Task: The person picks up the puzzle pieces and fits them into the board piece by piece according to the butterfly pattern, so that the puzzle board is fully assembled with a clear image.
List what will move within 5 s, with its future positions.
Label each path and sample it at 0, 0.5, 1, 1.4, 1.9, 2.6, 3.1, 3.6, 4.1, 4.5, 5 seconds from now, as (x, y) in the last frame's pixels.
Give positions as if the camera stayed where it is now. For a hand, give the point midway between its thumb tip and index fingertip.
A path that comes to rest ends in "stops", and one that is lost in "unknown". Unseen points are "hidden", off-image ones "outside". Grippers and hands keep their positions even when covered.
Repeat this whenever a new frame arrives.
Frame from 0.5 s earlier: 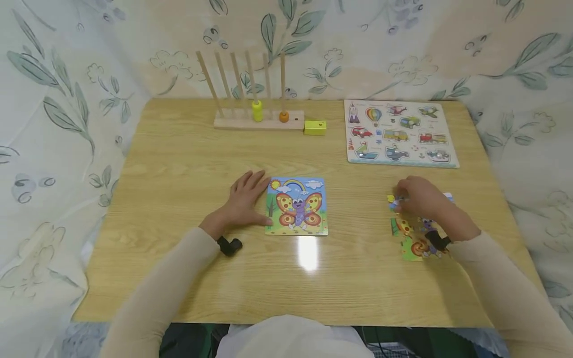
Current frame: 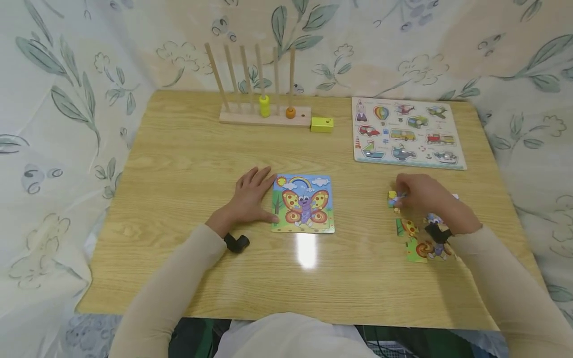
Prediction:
sun corner puzzle piece: (396, 200) (336, 183) (285, 184) stops
right hand: (401, 198) (338, 180) (291, 186) (287, 182) (287, 181) (289, 179) (314, 174) (418, 185) (429, 201) (430, 200) (426, 197)

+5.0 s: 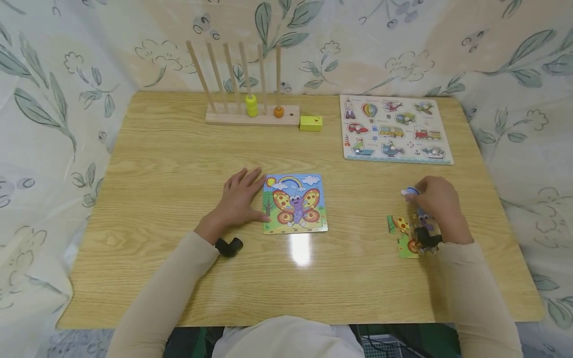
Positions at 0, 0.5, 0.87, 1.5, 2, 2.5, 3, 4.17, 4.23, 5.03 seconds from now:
rainbow puzzle piece: (411, 192) (390, 180) (317, 182) (291, 184) stops
right hand: (416, 194) (389, 177) (321, 181) (301, 178) (299, 177) (297, 178) (300, 175) (298, 177) (299, 178) (410, 166)

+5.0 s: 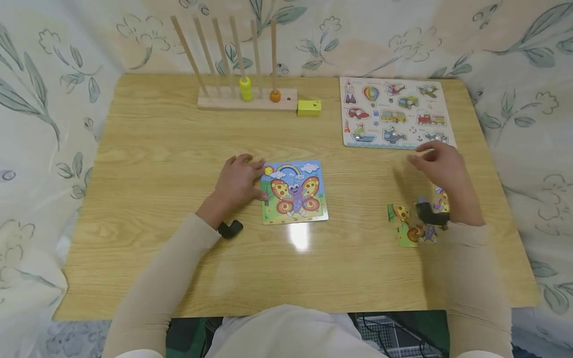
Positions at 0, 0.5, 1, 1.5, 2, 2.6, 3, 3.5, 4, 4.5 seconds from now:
cloud corner puzzle piece: hidden (442, 185) (440, 178) (345, 161) (310, 169) stops
right hand: (413, 155) (448, 182) (444, 176) (347, 157) (311, 168) (310, 168) (309, 169) (311, 166) (312, 165) (361, 169)

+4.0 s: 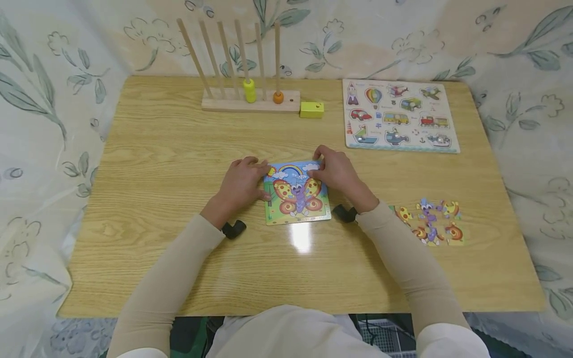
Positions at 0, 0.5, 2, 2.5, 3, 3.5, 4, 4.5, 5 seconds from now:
tree and wing puzzle piece: (401, 213) (401, 213) (400, 212) (396, 210) (305, 191) (274, 190) stops
right hand: (314, 166) (364, 170) (405, 212) (404, 208) (315, 188) (285, 183) stops

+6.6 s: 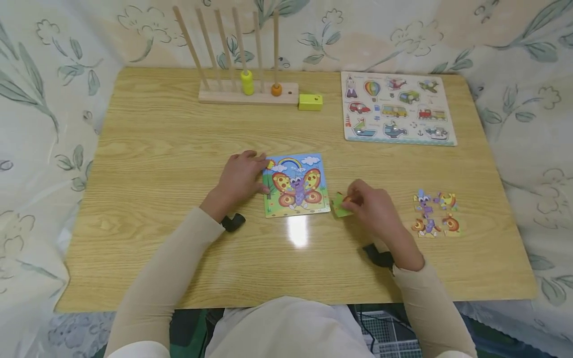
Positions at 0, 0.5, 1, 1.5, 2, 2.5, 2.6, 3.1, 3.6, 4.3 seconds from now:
green grass corner puzzle piece: (343, 205) (282, 201) (277, 206) stops
butterfly face puzzle piece: (424, 202) (424, 202) (424, 202) (424, 202) (424, 202) (424, 202) (424, 202) (425, 198) (424, 193) (363, 178)
right hand: (348, 202) (285, 196) (283, 198) (282, 200) (280, 201) (338, 184) (369, 181) (425, 201) (424, 194) (370, 175)

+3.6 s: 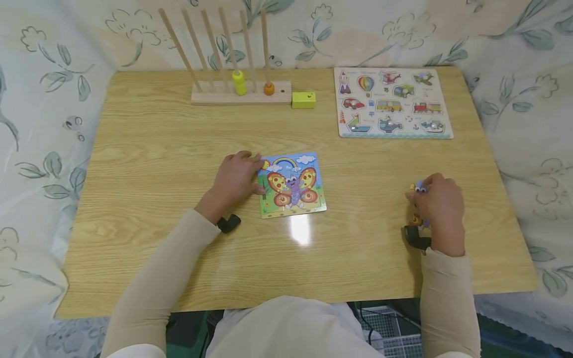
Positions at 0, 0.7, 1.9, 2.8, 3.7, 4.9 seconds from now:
butterfly face puzzle piece: (420, 189) (357, 175) (292, 182) stops
right hand: (420, 189) (364, 172) (294, 178) (315, 177) (429, 222) (428, 223)

